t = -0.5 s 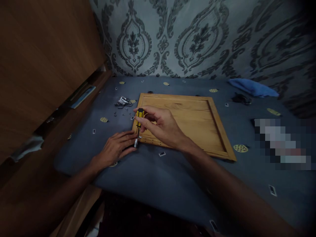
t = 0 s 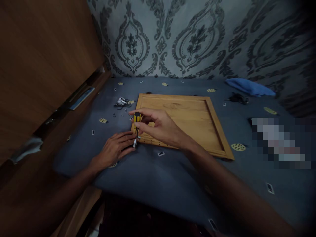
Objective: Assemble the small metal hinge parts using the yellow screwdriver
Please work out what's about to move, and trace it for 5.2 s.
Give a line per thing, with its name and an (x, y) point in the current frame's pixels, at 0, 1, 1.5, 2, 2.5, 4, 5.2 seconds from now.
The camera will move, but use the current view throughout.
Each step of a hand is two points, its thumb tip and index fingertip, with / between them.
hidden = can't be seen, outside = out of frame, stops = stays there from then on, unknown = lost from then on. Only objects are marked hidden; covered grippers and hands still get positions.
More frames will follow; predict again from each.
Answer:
right hand: (133, 124)/(126, 116) (125, 124)/(137, 122) (130, 125)/(130, 115) (131, 123)/(133, 123) (126, 124)/(133, 121) (127, 121)/(131, 120) (129, 120)/(137, 121)

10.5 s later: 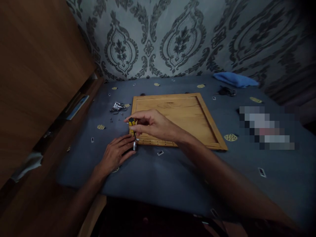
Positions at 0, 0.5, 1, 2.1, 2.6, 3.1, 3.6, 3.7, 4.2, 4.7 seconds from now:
yellow and black screwdriver: (133, 126) (134, 125) (132, 127) (133, 126) (133, 126) (134, 126) (136, 122) (137, 120) (134, 124) (134, 124)
right hand: (129, 129)/(127, 127) (129, 127)/(126, 125) (128, 128)/(125, 125) (127, 125)/(132, 124) (126, 124)/(131, 128) (126, 124)/(131, 127) (128, 117)/(133, 120) (129, 114)/(136, 119) (128, 121)/(130, 122) (128, 121)/(131, 123)

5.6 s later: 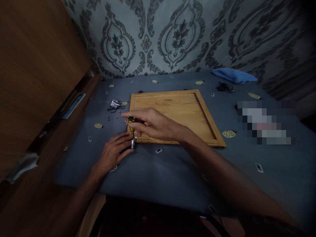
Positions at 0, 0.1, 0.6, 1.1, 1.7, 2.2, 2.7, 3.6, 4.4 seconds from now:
yellow and black screwdriver: (131, 124) (131, 124) (129, 124) (127, 127) (131, 117) (128, 123) (127, 124) (129, 121) (130, 121)
right hand: (128, 124)/(119, 121) (129, 124)/(118, 120) (127, 123)/(118, 115) (124, 128)/(125, 128) (126, 115)/(131, 114) (125, 123)/(127, 121) (124, 124)/(125, 123) (126, 121)/(129, 120) (126, 120)/(131, 119)

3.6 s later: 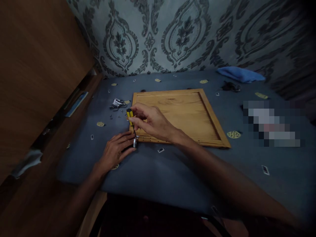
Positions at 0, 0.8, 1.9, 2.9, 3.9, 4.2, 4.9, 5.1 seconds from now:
yellow and black screwdriver: (131, 119) (132, 119) (130, 124) (137, 112) (136, 117) (134, 120) (133, 120) (139, 110)
right hand: (128, 119)/(132, 118) (129, 118)/(134, 117) (123, 125)/(133, 123) (128, 108)/(144, 111) (129, 113)/(139, 115) (126, 118)/(138, 119) (129, 120)/(134, 121) (135, 103)/(141, 107)

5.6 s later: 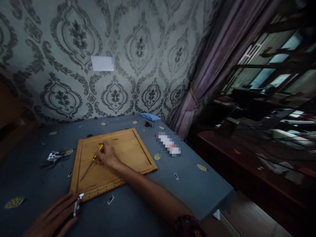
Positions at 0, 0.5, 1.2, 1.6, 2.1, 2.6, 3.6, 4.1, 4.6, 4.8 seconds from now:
left hand: (70, 220)/(80, 202) (71, 218)/(81, 198) (76, 213)/(83, 196) (76, 214)/(81, 197) (76, 213)/(81, 199) (77, 212)/(74, 209) (39, 182)/(46, 180) (38, 184)/(40, 188) (34, 192)/(40, 193) (36, 196)/(42, 195)
right hand: (93, 151)/(96, 145) (94, 158)/(91, 158) (88, 198)/(77, 200) (89, 198)/(78, 201) (88, 201)/(76, 204) (87, 201)/(76, 206) (87, 201)/(76, 209) (87, 201)/(76, 208) (87, 201)/(76, 209) (89, 200)/(76, 209)

